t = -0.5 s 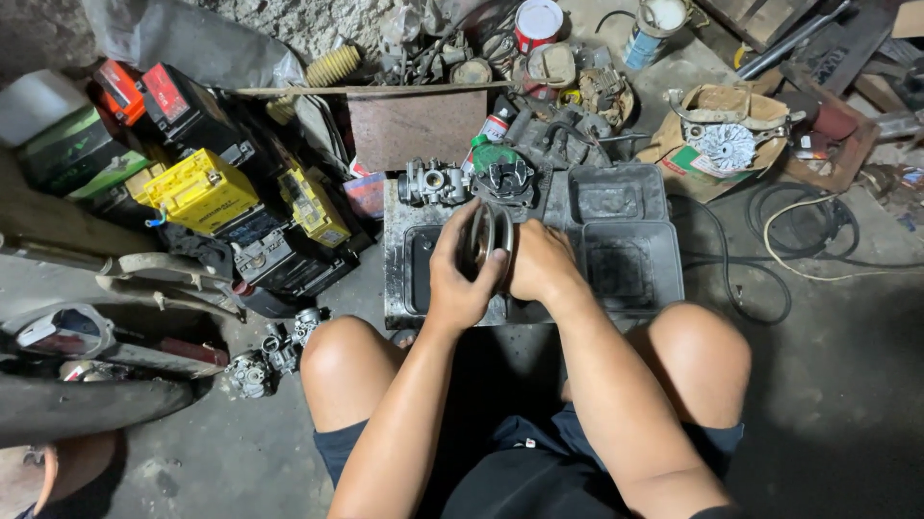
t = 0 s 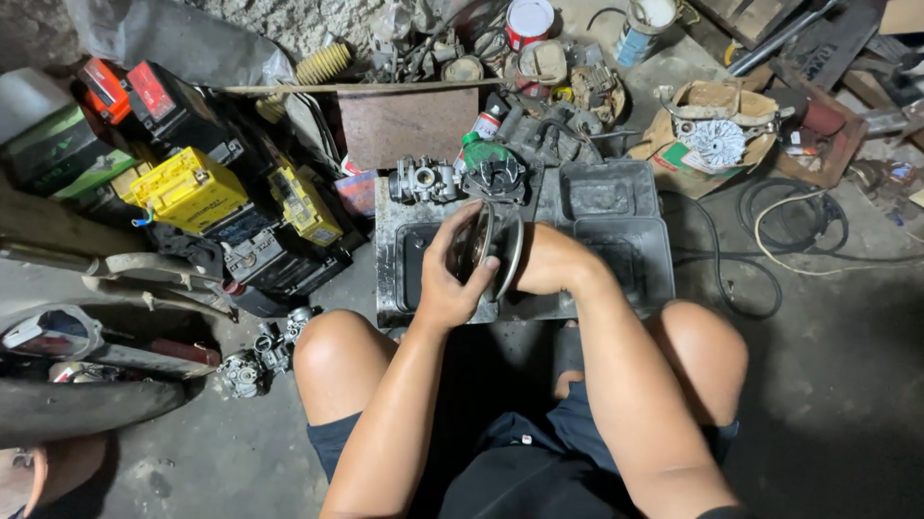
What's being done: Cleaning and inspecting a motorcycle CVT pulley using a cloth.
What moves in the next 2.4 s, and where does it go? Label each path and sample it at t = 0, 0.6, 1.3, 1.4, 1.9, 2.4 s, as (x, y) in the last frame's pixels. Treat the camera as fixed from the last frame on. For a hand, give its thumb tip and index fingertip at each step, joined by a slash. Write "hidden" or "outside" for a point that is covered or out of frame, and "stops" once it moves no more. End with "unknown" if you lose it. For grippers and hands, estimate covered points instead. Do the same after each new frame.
round metal CVT pulley: (492, 249) (510, 255) (497, 258) (497, 260) (495, 257) (489, 257)
left hand: (497, 258)/(480, 205) (519, 271)/(503, 211) (506, 268)/(487, 219) (507, 272)/(490, 222) (505, 271)/(485, 224) (503, 267)/(478, 222)

